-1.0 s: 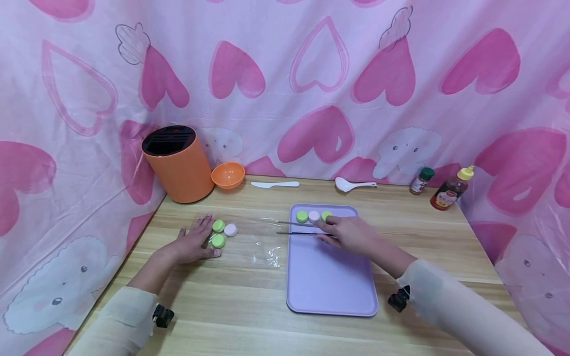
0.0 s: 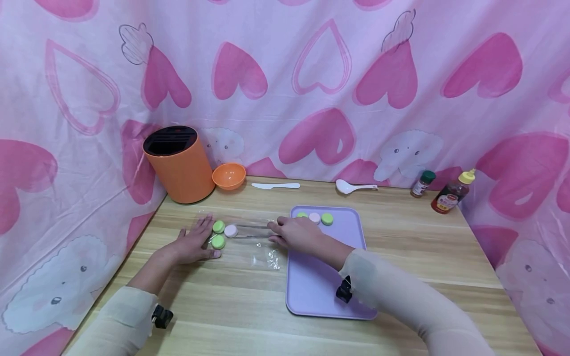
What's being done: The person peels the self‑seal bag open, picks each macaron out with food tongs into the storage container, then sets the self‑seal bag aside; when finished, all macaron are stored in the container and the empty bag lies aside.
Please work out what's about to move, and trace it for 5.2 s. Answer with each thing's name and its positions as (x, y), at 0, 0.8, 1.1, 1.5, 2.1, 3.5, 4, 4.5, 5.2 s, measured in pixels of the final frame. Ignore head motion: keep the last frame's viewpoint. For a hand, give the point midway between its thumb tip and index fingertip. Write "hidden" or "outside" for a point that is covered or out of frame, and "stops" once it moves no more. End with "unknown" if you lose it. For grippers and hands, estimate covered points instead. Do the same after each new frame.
metal food tongs: (254, 231) (252, 230) (255, 228) (268, 227) (292, 226) (326, 234) (325, 232) (302, 231) (273, 236)
pink macaron: (231, 230) (232, 229) (236, 228) (247, 227) (270, 224) (302, 229) stops
right hand: (270, 235) (265, 234) (270, 233) (284, 233) (308, 233) (339, 240) (338, 238) (319, 237) (289, 240)

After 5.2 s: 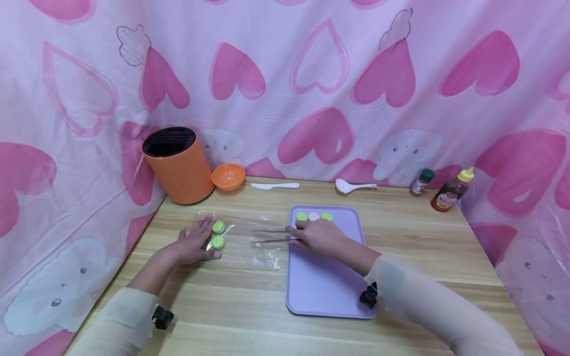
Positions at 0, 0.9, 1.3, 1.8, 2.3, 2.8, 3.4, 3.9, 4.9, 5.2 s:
metal food tongs: (273, 236) (243, 242) (242, 241) (242, 241) (242, 240) (251, 238) (278, 232) (304, 228) (340, 233) (340, 234)
green macaron: (218, 242) (218, 242) (218, 242) (218, 242) (218, 241) (227, 238) (255, 231) (280, 226) (313, 227) (314, 229)
right hand: (288, 240) (258, 243) (256, 243) (256, 242) (256, 243) (265, 241) (293, 238) (318, 234) (353, 239) (353, 242)

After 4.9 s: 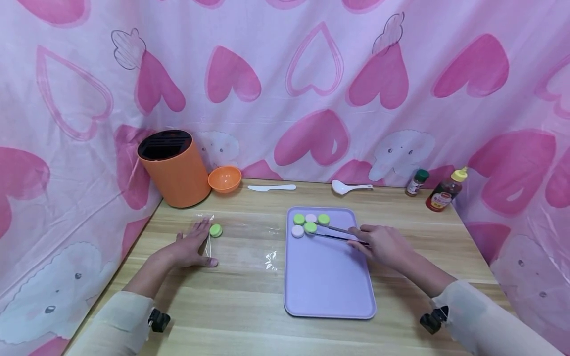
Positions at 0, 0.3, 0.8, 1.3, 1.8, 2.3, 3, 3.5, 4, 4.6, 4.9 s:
metal food tongs: (337, 233) (336, 235) (336, 234) (320, 232) (288, 231) (264, 232) (240, 230) (237, 232) (242, 230) (265, 227) (281, 225)
green macaron: (216, 230) (216, 230) (216, 230) (216, 230) (216, 230) (216, 230) (216, 230) (215, 230) (220, 229) (242, 225) (257, 223)
right hand: (350, 240) (350, 243) (350, 242) (333, 238) (302, 236) (279, 235) (256, 235) (252, 239) (257, 237) (279, 233) (295, 233)

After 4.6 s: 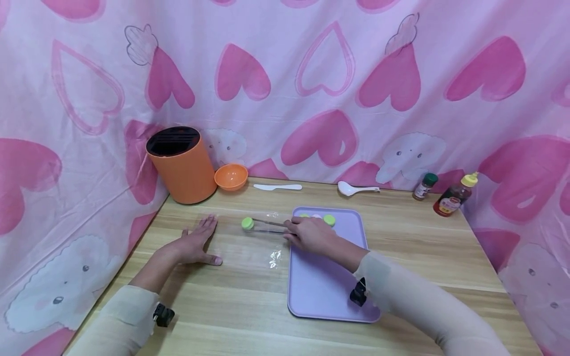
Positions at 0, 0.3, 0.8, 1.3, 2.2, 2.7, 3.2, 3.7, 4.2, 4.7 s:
metal food tongs: (271, 226) (287, 225) (310, 225) (337, 229) (354, 240) (353, 241) (353, 241) (363, 245) (385, 244) (409, 250)
green macaron: (248, 223) (263, 222) (284, 218) (309, 219) (329, 231) stops
right hand: (285, 233) (301, 233) (325, 233) (351, 238) (372, 250) (370, 251) (371, 252) (383, 257) (399, 258) (413, 260)

